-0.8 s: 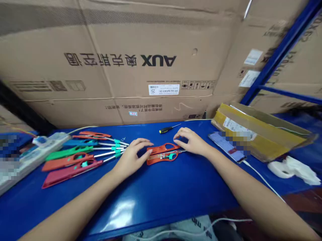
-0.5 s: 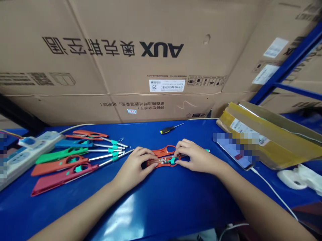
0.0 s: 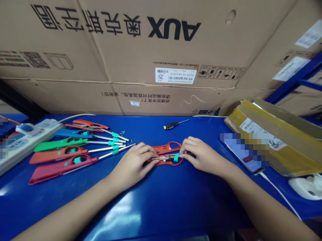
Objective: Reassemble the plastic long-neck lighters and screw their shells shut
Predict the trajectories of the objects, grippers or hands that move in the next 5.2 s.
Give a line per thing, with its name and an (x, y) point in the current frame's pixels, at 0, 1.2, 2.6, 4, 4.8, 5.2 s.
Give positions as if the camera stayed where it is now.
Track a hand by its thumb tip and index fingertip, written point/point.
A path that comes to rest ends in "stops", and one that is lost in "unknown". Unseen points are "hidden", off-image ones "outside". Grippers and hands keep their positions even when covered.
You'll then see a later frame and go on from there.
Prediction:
orange lighter shell cover half: (165, 148) (165, 165) (169, 179) stops
orange lighter shell base half: (165, 160) (168, 159) (168, 159) (166, 151) stops
metal lighter neck with wires and igniter: (186, 155) (191, 162) (185, 162) (187, 149) (185, 151) (185, 148)
clear lighter fuel tank: (162, 159) (161, 157) (161, 157) (159, 151) hidden hidden
left hand: (158, 161)/(159, 160) (157, 169)/(162, 161) (162, 173)/(168, 175) (154, 152)/(156, 143) (161, 157)/(161, 146) (160, 151)/(160, 140)
right hand: (180, 155)/(182, 157) (191, 164)/(189, 162) (177, 166)/(178, 168) (190, 151)/(190, 151) (183, 154)/(184, 153) (184, 149)/(181, 149)

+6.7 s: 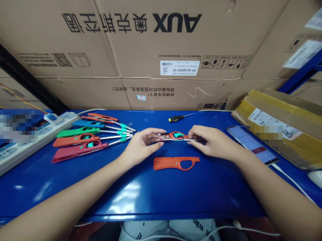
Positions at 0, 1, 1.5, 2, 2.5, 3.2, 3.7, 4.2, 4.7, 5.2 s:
orange lighter shell cover half: (176, 163) (176, 163) (176, 163) (175, 160) (170, 153) (174, 158) (171, 155) stops
metal lighter neck with wires and igniter: (189, 140) (189, 145) (191, 144) (194, 143) (192, 143) (192, 142) (194, 149) (190, 144) stops
left hand: (164, 144)/(164, 133) (167, 146)/(168, 139) (164, 149)/(171, 140) (163, 164)/(173, 142) (161, 158)/(167, 145) (165, 162)/(168, 155) (163, 160)/(165, 154) (164, 161)/(166, 152) (170, 157)/(171, 152) (171, 161)/(172, 152)
right hand: (190, 142)/(191, 141) (187, 144)/(195, 151) (190, 143)/(197, 149) (194, 142)/(200, 148) (192, 141)/(200, 147) (191, 143)/(194, 146) (193, 154)/(195, 153) (190, 144)/(193, 151) (191, 146)/(194, 148) (192, 144)/(194, 147)

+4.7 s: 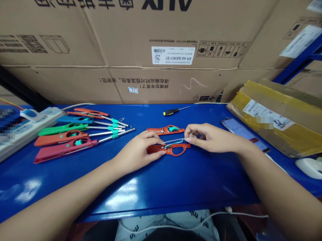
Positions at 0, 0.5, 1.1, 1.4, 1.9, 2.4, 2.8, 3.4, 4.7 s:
orange lighter shell cover half: (168, 150) (167, 149) (166, 144) (165, 146) (162, 153) (163, 154) (162, 149) (165, 122) (161, 128)
orange lighter shell base half: (165, 131) (165, 131) (165, 131) (165, 131) (165, 131) (165, 131) (165, 131) (165, 131) (168, 156)
metal lighter neck with wires and igniter: (187, 139) (187, 137) (188, 133) (187, 135) (183, 142) (185, 135) (190, 129) (188, 140) (186, 135)
green plastic lighter trigger: (173, 129) (173, 129) (173, 129) (173, 129) (173, 129) (173, 129) (173, 129) (173, 129) (177, 151)
clear lighter fuel tank: (157, 131) (157, 131) (157, 131) (157, 131) (157, 131) (157, 131) (157, 131) (157, 131) (157, 157)
left hand: (164, 152)/(166, 147) (166, 156)/(167, 147) (163, 155)/(165, 143) (158, 152)/(164, 144) (154, 159)/(162, 147) (159, 159)/(164, 149) (155, 152)/(160, 140) (162, 125)/(163, 117) (161, 159)/(161, 159)
right hand: (186, 140)/(188, 142) (186, 138)/(189, 141) (187, 132)/(190, 137) (185, 135)/(188, 140) (182, 142)/(185, 145) (186, 134)/(189, 138) (191, 129)/(193, 133) (189, 139)/(194, 144) (186, 139)/(186, 135)

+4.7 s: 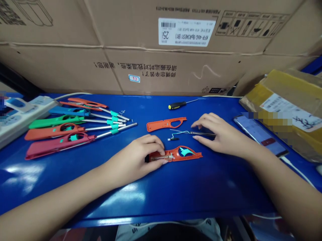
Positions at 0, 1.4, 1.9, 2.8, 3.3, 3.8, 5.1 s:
orange lighter shell base half: (174, 155) (176, 155) (173, 152) (170, 150) (170, 149) (171, 149) (171, 153)
metal lighter neck with wires and igniter: (195, 133) (199, 128) (200, 149) (197, 148) (197, 146) (192, 145) (198, 152)
green plastic lighter trigger: (185, 152) (188, 140) stops
clear lighter fuel tank: (162, 157) (165, 142) stops
left hand: (167, 160)/(167, 160) (166, 158)/(166, 147) (165, 159)/(164, 150) (164, 156)/(163, 151) (163, 156)/(163, 153) (164, 156)/(166, 150) (163, 160)/(166, 153)
right hand: (195, 137)/(195, 132) (200, 133)/(201, 132) (204, 154)/(206, 153) (199, 149)/(201, 149) (198, 146)/(204, 147) (191, 146)/(192, 142) (204, 156)/(211, 155)

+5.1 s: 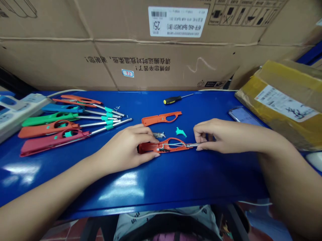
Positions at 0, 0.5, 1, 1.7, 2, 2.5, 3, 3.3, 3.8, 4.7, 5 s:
metal lighter neck with wires and igniter: (192, 145) (189, 138) (192, 137) (190, 140) (192, 147) (193, 149) (192, 153) stops
green plastic lighter trigger: (181, 132) (181, 132) (181, 132) (181, 132) (181, 132) (181, 132) (179, 132) (178, 124) (168, 134) (173, 132) (174, 131)
left hand: (157, 153)/(160, 147) (158, 153)/(160, 145) (161, 153)/(163, 136) (155, 143)/(163, 140) (156, 144)/(161, 143) (160, 153)/(164, 148) (162, 151)/(166, 148) (163, 150)/(165, 148) (174, 140)/(172, 132) (166, 150)/(169, 147) (161, 148)/(165, 148)
right hand: (197, 148)/(204, 147) (193, 140)/(200, 145) (192, 138)/(203, 146) (192, 145)/(197, 148) (194, 151)/(199, 152) (196, 154)/(201, 152) (184, 133)/(184, 132) (184, 126)/(183, 126) (179, 134)/(177, 137) (175, 136)/(174, 132) (173, 135)/(175, 130)

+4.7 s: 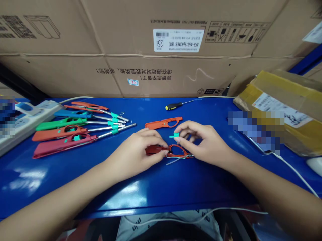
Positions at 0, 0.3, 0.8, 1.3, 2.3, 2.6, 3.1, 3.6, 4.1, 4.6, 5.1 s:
green plastic lighter trigger: (175, 136) (176, 135) (177, 140) (181, 147) (176, 149) (176, 148) (175, 145) (175, 146) (176, 148) (173, 147) (171, 148)
left hand: (168, 153)/(171, 150) (163, 152)/(167, 152) (165, 146)/(167, 146) (166, 149)/(169, 147) (167, 150)/(172, 150) (168, 147)/(171, 147) (168, 144)/(171, 144) (168, 147)/(172, 148) (167, 147)/(174, 145) (166, 147)/(169, 147) (163, 148)/(166, 149)
right hand: (176, 140)/(176, 136) (174, 139)/(176, 135) (176, 143)/(177, 140) (180, 152)/(179, 147) (176, 153)/(175, 148) (176, 152)/(175, 147) (175, 148)/(175, 146) (174, 147)/(173, 147) (172, 147)/(174, 146) (173, 155)/(172, 145) (170, 153)/(169, 149)

